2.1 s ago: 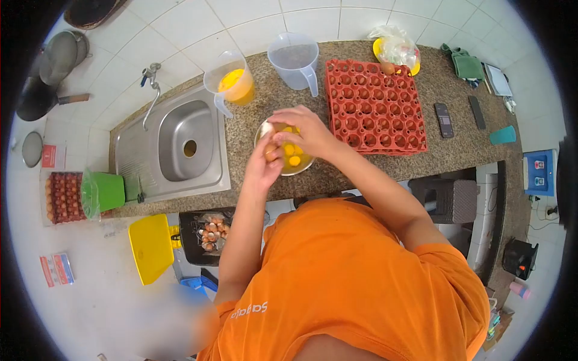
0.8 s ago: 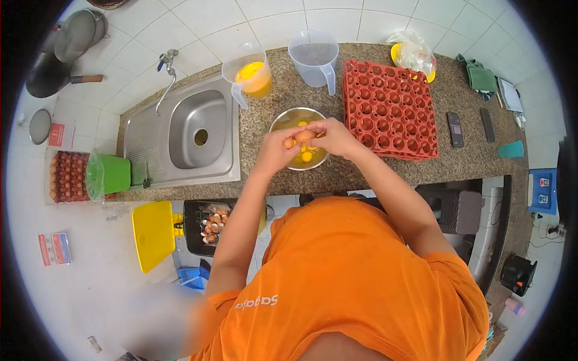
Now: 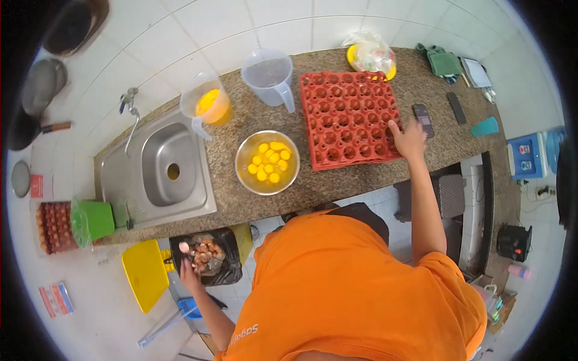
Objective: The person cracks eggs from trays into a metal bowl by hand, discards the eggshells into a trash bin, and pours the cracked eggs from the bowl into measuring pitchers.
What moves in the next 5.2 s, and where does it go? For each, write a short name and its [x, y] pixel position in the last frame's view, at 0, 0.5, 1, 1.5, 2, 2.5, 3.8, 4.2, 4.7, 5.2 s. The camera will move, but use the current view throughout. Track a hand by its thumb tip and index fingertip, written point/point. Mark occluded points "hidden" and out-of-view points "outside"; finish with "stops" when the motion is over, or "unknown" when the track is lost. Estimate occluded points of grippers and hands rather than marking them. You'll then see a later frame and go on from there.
empty red egg tray: [350, 118] [362, 113] [447, 186] [440, 139] [438, 133] [433, 137] stops
brown egg: [251, 183] [259, 179] [268, 175] [254, 182] [267, 182] [301, 154] [263, 159] [259, 165] [254, 172] [248, 179]
brown egg: hidden hidden [391, 143] [391, 143] [391, 143] [396, 139] [276, 156] [276, 146] [294, 142] hidden
left hand: [185, 260]/[184, 256] [220, 198]/[219, 191] [280, 173]/[279, 159] [264, 175]/[262, 164] [265, 173]/[263, 162] [288, 139]/[305, 141] [267, 168]/[265, 141] [266, 161]/[275, 136] [261, 153]/[276, 128] [230, 167]/[243, 164]
right hand: [392, 125]/[409, 114] [405, 133]/[409, 132] [447, 216]/[447, 222] [441, 162]/[446, 177] [429, 150]/[441, 157] [395, 143]/[401, 131] [270, 163]/[262, 153] [277, 152]/[277, 145] [285, 146]/[288, 142] [269, 169]/[266, 161]

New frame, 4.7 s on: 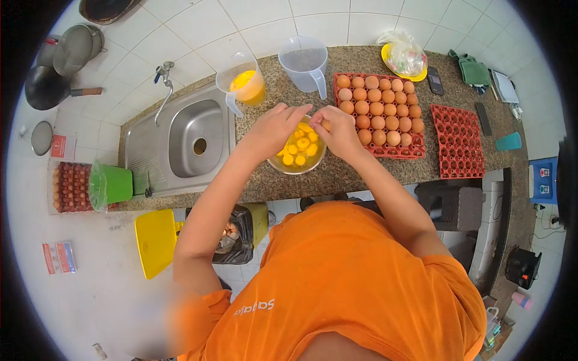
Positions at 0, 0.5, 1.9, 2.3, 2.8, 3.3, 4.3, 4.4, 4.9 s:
brown egg: [281, 148] [275, 154] [290, 143] [287, 144] [283, 141] [283, 143] [283, 146] [281, 145] [286, 136]
brown egg: [349, 137] [349, 137] [310, 136] [302, 138] [298, 134] [210, 203] hidden hidden hidden
pale brown egg: [348, 122] [348, 122] [348, 122] [348, 122] [348, 122] [347, 122] [301, 141] [300, 140] [299, 133]
left hand: [290, 128]/[308, 106] [258, 140]/[271, 140] [299, 148]/[297, 130] [301, 148]/[300, 135] [295, 139]/[294, 127] [206, 210]/[212, 208] [297, 151]/[297, 134] [296, 150]/[297, 132] [293, 141]/[291, 126]
right hand: [315, 125]/[318, 122] [297, 146]/[294, 138] [307, 141]/[304, 129] [304, 142]/[305, 132] [311, 136]/[308, 127] [350, 125]/[351, 123] [302, 145]/[300, 136] [301, 147]/[300, 136] [300, 136]/[304, 126]

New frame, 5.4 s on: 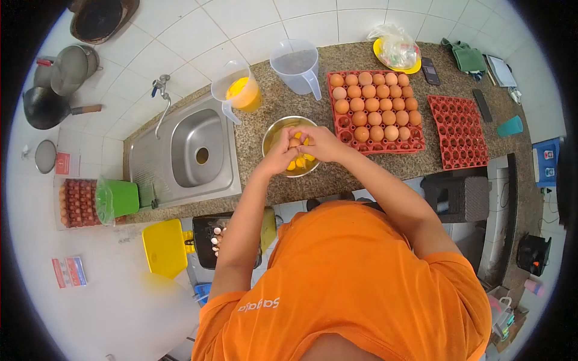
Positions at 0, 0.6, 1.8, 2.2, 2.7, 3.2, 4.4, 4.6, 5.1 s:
brown egg: [294, 143] hidden hidden hidden hidden hidden [285, 174] [278, 157] [275, 152]
brown egg: [361, 134] [361, 134] [361, 134] [361, 134] [361, 134] [355, 135] [305, 154] [290, 145] [293, 145]
left hand: [296, 149]/[297, 129] [288, 144]/[295, 120] [314, 148]/[312, 143] [317, 142]/[315, 138] [296, 140]/[295, 138] [220, 241]/[212, 245] [281, 164]/[288, 157] [267, 150]/[279, 143] [293, 154]/[290, 139]
right hand: [300, 147]/[295, 134] [302, 137]/[300, 130] [364, 130]/[361, 126] [364, 129]/[361, 125] [363, 131]/[362, 126] [365, 142]/[356, 126] [301, 162]/[298, 145] [290, 157]/[287, 137] [296, 145]/[297, 138]

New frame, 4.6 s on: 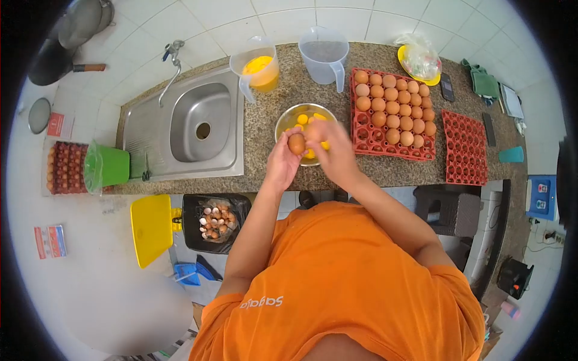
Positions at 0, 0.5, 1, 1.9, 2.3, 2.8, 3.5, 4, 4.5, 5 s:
metal bowl: [306, 134] [306, 134] [306, 134] [306, 134] [306, 134] [306, 134] [306, 134] [307, 135] [309, 132] [320, 65]
brown egg: [296, 143] [293, 137] [291, 137] [294, 137] [295, 137] [295, 130] [289, 122] hidden hidden hidden
brown egg: [363, 103] [363, 103] [363, 103] [327, 121] [306, 132] [315, 128] [311, 110] [187, 211] hidden hidden
left hand: [286, 134]/[299, 129] [312, 142]/[310, 126] [301, 143]/[300, 130] [198, 225]/[211, 217] [271, 125]/[296, 124] [314, 137]/[311, 125] [306, 122]/[304, 107] [188, 227]/[188, 227] [235, 226]/[236, 227] [232, 229]/[234, 231]
right hand: [312, 144]/[313, 123] [317, 133]/[316, 127] [320, 140]/[312, 127] [362, 103]/[361, 95] [311, 136]/[311, 121] [318, 133]/[316, 122] [315, 122]/[315, 108] [318, 154]/[330, 140] [319, 152]/[324, 138] [348, 85]/[346, 71]

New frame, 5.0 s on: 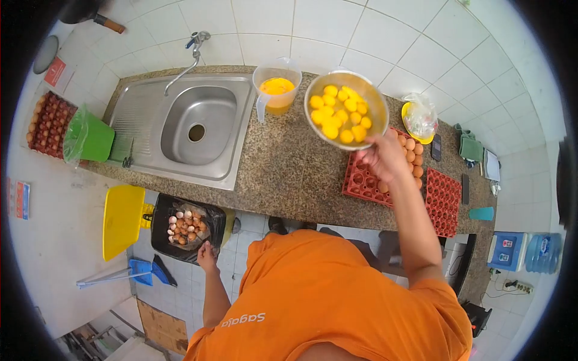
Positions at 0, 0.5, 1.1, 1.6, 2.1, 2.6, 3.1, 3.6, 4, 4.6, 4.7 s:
metal bowl: [346, 110] [386, 77] [376, 65] [373, 87] [300, 168] stops
brown egg: hidden hidden hidden [210, 238] [269, 194] [291, 171] [297, 172] [288, 159] [282, 148] [278, 149] [277, 150]
pale brown egg: [367, 138] [367, 138] [367, 138] [367, 138] [367, 138] [368, 132] [311, 164] [303, 155] [299, 143] stops
left hand: [207, 241]/[207, 243] [205, 252]/[208, 257] [197, 261]/[205, 262] [191, 238]/[204, 228] [257, 187]/[270, 181] [281, 158]/[293, 160] [296, 163]/[301, 158] [300, 166]/[301, 148] [297, 155]/[298, 134] [296, 150]/[291, 136] [295, 152]/[290, 138]
right hand: [368, 137]/[367, 122] [398, 96]/[401, 80] [392, 85]/[408, 66] [380, 115]/[389, 106] [325, 180]/[328, 182] [367, 132]/[369, 127] [307, 174]/[310, 165] [306, 162]/[307, 160] [307, 156]/[306, 149] [314, 145]/[311, 133] [316, 145]/[314, 136]

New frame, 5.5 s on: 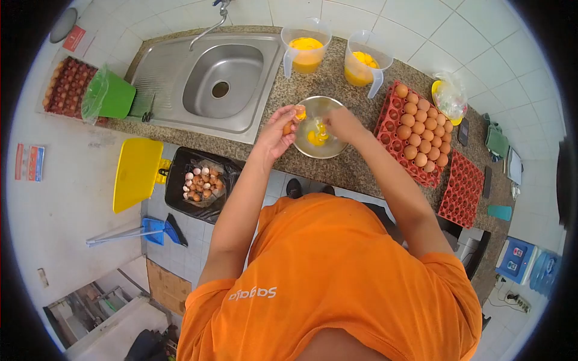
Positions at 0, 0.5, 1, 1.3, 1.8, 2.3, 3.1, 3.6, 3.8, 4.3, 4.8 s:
brown egg: [287, 127] [297, 131] [297, 129] [297, 129] [308, 130] [318, 131] [310, 119] [230, 155] [194, 188] [300, 122] [312, 121]
pale brown egg: [300, 113] [308, 118] [321, 114] [311, 115] hidden hidden hidden hidden hidden hidden hidden
brown egg: [404, 132] [404, 132] [404, 132] [405, 132] [406, 133] [331, 119] [328, 117] [241, 145] [200, 177] hidden hidden
brown egg: [401, 90] [401, 90] [401, 90] [401, 90] [401, 90] [401, 90] [401, 90] [399, 88] [400, 88] [311, 118] [328, 122]
left hand: [295, 112]/[294, 108] [306, 118]/[303, 112] [320, 114]/[319, 108] [299, 111]/[305, 109] [188, 172]/[200, 174] [324, 118]/[326, 114] [324, 123]/[324, 111] [249, 149]/[239, 138] [210, 181]/[192, 174] [309, 134]/[304, 111] [326, 128]/[328, 117]
right hand: [327, 122]/[327, 122] [327, 124]/[328, 124] [326, 116]/[327, 109] [390, 112]/[394, 104] [404, 133]/[407, 126] [331, 125]/[332, 116] [339, 126]/[341, 119] [402, 92]/[400, 85] [402, 94]/[400, 80] [313, 125]/[317, 114] [333, 128]/[332, 118]

